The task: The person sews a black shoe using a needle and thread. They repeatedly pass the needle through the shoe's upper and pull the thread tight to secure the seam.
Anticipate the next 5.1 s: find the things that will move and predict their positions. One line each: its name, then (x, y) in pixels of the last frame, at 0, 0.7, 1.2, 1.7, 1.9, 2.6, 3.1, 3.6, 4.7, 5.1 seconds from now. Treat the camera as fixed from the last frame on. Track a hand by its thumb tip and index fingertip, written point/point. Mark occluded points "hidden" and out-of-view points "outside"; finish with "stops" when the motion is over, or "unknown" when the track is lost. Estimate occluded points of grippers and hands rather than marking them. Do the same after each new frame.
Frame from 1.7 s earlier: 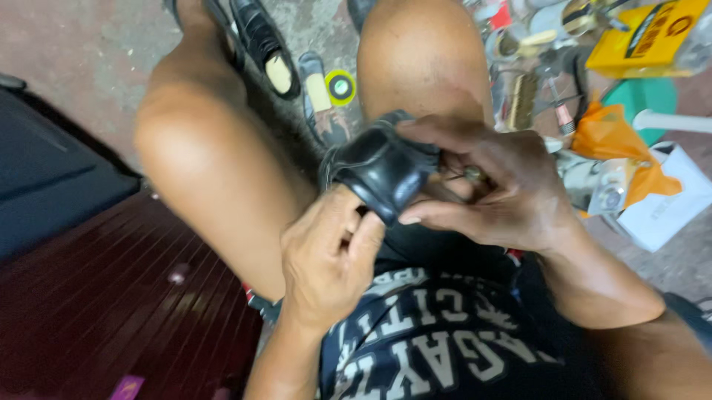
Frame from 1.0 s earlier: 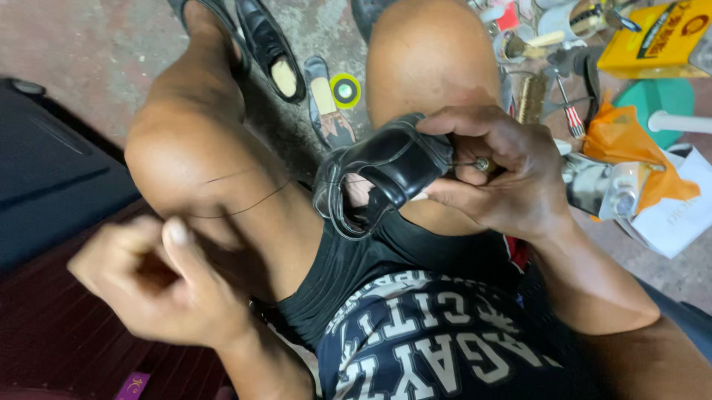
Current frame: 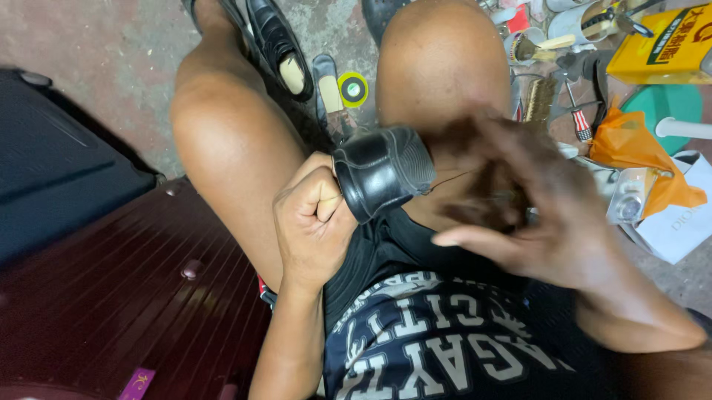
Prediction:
black leather shoe: (380, 169) (386, 161) (377, 163) (371, 165) (370, 160) (346, 156) (351, 156) (347, 157) (362, 169) (346, 162)
stitching awl: (467, 180) (471, 177) (474, 178) (477, 179) (479, 180) (466, 185) (407, 179) (398, 178) (465, 175) (462, 167)
black sewing thread: (451, 178) hidden hidden hidden hidden (439, 146) (439, 146) (439, 146) (230, 193) (299, 166)
left hand: (362, 190)/(319, 216) (369, 197)/(375, 183) (374, 203)/(360, 204) (371, 209)/(357, 214) (360, 214)/(356, 206) (337, 163)/(351, 149) (349, 175)/(358, 161) (371, 186)/(362, 176) (246, 211)/(249, 209) (363, 191)/(358, 178)
right hand: (436, 238)/(452, 127) (455, 192)/(471, 175) (479, 164)/(473, 192) (466, 151)/(467, 184) (490, 134)/(478, 166) (460, 181)/(447, 160) (425, 185)/(403, 164) (454, 220)/(408, 172) (454, 177)/(470, 173) (442, 167)/(453, 161)

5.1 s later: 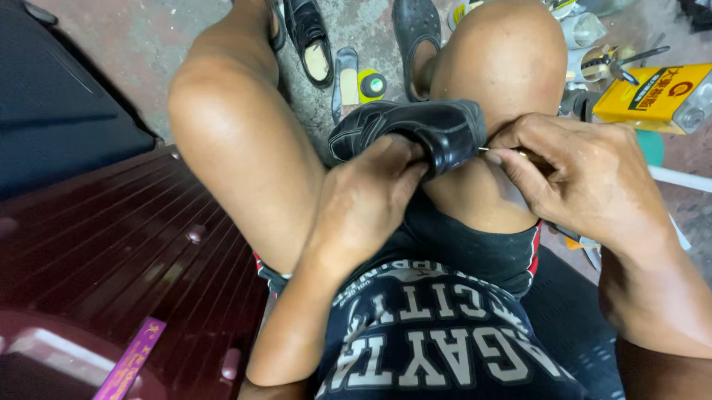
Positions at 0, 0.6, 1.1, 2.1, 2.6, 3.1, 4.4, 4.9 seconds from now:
black leather shoe: (414, 133) (390, 122) (393, 124) (392, 126) (398, 105) (398, 105) (398, 105) (376, 109)
stitching awl: (514, 154) (450, 150) (454, 138) (477, 132) (473, 162) (450, 162) hidden hidden
black sewing thread: (384, 125) (463, 109) (519, 98) (462, 129) (456, 135) (447, 145) (478, 138) hidden
left hand: (423, 163)/(419, 152) (371, 144)/(376, 165) (393, 163)/(397, 171) (383, 158)/(392, 157) (452, 178)/(439, 149) (400, 153)/(386, 129) (461, 207)/(397, 87) (346, 158)/(340, 127)
right hand: (496, 152)/(506, 149) (462, 156)/(458, 145) (467, 146)/(470, 135) (461, 151)/(518, 130) (469, 168)/(526, 155) (440, 174)/(448, 149) (585, 164)/(601, 154) (452, 149)/(427, 113)

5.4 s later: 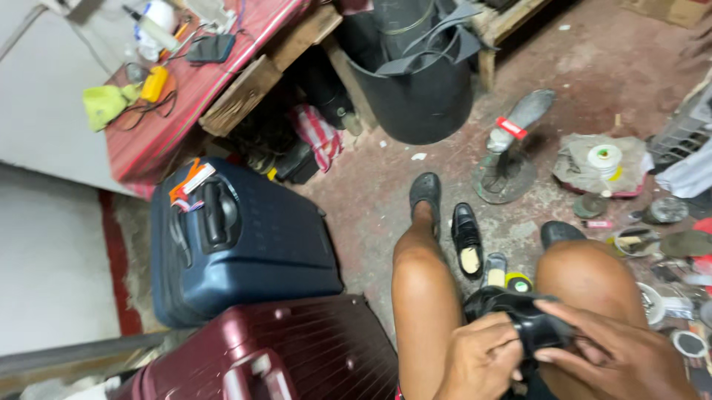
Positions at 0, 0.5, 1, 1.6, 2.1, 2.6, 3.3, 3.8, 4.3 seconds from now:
black leather shoe: (523, 322) (539, 326) (544, 330) (548, 329) (545, 323) (538, 329) (535, 330) (531, 323) (529, 322)
stitching awl: hidden hidden (639, 357) (613, 359) (614, 373) (625, 359) (641, 336) (603, 346) (569, 355)
black sewing thread: hidden hidden hidden hidden hidden (602, 351) (599, 347) (597, 345) (604, 336)
left hand: (514, 342)/(525, 336) (471, 319)/(454, 339) (462, 308)/(448, 306) (540, 345)/(534, 346) (534, 325)/(531, 329) (532, 351)/(532, 346) (531, 354)/(525, 357) (520, 345)/(521, 342) (520, 348)/(520, 344)
right hand: (543, 352)/(547, 298) (563, 363)/(568, 319) (584, 366)/(593, 320) (570, 374)/(578, 312) (571, 369)/(586, 337) (636, 360)/(638, 371) (610, 334)/(616, 362) (672, 356)/(649, 353) (589, 373)/(577, 351)

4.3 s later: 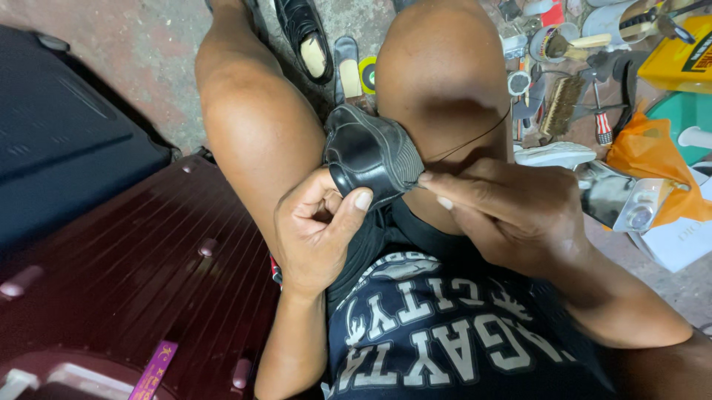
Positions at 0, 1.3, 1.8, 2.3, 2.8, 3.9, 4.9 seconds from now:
black leather shoe: (370, 153) (362, 168) (381, 169) (378, 170) (378, 159) (377, 162) (379, 174)
stitching awl: (425, 186) (425, 186) (472, 192) (482, 204) (427, 201) (480, 177) (464, 209)
black sewing thread: (467, 142) hidden hidden hidden hidden (462, 171) (430, 214)
left hand: (365, 193)/(364, 187) (285, 205)/(297, 204) (388, 216)/(384, 200) (357, 204)/(372, 210) (378, 203)/(380, 217) (363, 207)/(368, 215) (361, 248)/(362, 191)
right hand: (448, 198)/(435, 180) (455, 206)/(441, 187) (481, 194)/(486, 185) (463, 207)/(466, 190) (437, 213)/(435, 198) (474, 181)/(546, 181) (461, 225)/(466, 206)

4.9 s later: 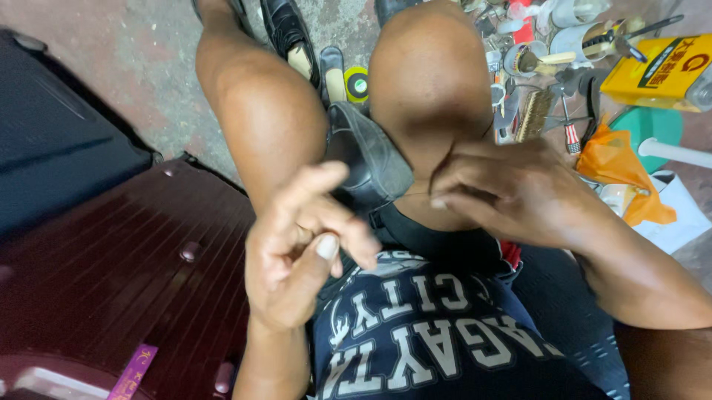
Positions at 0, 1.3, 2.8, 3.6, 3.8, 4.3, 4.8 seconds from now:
black leather shoe: (365, 158) (365, 158) (411, 153) (388, 156) (380, 152) (382, 156) (369, 151)
stitching awl: (445, 193) hidden (514, 173) (476, 193) (498, 190) (473, 183) (441, 185)
black sewing thread: (414, 194) (442, 187) hidden hidden (452, 176) (466, 156) (489, 125)
left hand: (349, 223)/(351, 166) (426, 245)/(360, 145) (396, 201)/(400, 178) (383, 188)/(383, 183) (375, 181)/(376, 184) (378, 199)/(378, 170) (383, 181)/(393, 184)
right hand: (443, 209)/(447, 190) (551, 147)/(541, 132) (448, 192)/(462, 134) (444, 226)/(452, 128) (445, 218)/(462, 116) (444, 192)/(455, 186) (407, 185)/(419, 191)

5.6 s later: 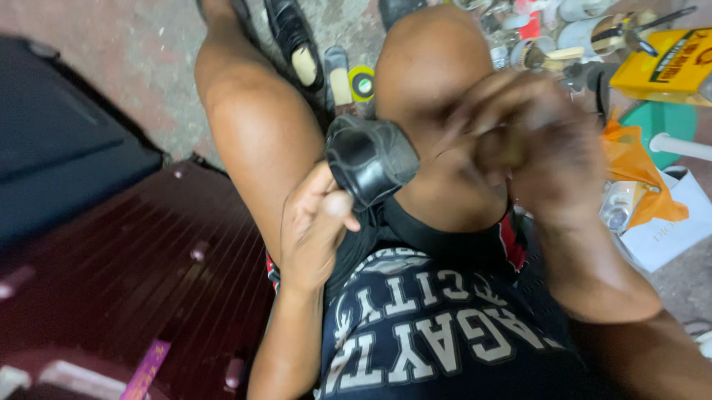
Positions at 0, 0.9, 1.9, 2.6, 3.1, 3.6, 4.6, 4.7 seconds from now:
black leather shoe: (369, 159) (356, 142) (351, 140) (367, 145) (361, 143) stops
stitching awl: hidden (414, 175) hidden (465, 171) (424, 174) (407, 179) (453, 152) (473, 142)
black sewing thread: (436, 156) (459, 136) hidden (492, 124) (481, 126) (472, 128) (433, 154) (433, 148)
left hand: (351, 189)/(365, 169) (369, 178)/(369, 166) (362, 180)/(358, 180) (369, 193)/(365, 183) (350, 169)/(367, 186) (372, 182)/(382, 182) (343, 187)/(349, 178) (316, 190)/(315, 178)
right hand: (531, 103)/(493, 131) (442, 194)/(413, 166) (430, 182)/(437, 182) (456, 174)/(461, 164) (432, 184)/(434, 171) (428, 190)/(427, 186) (435, 175)/(485, 153) (457, 153)/(505, 141)

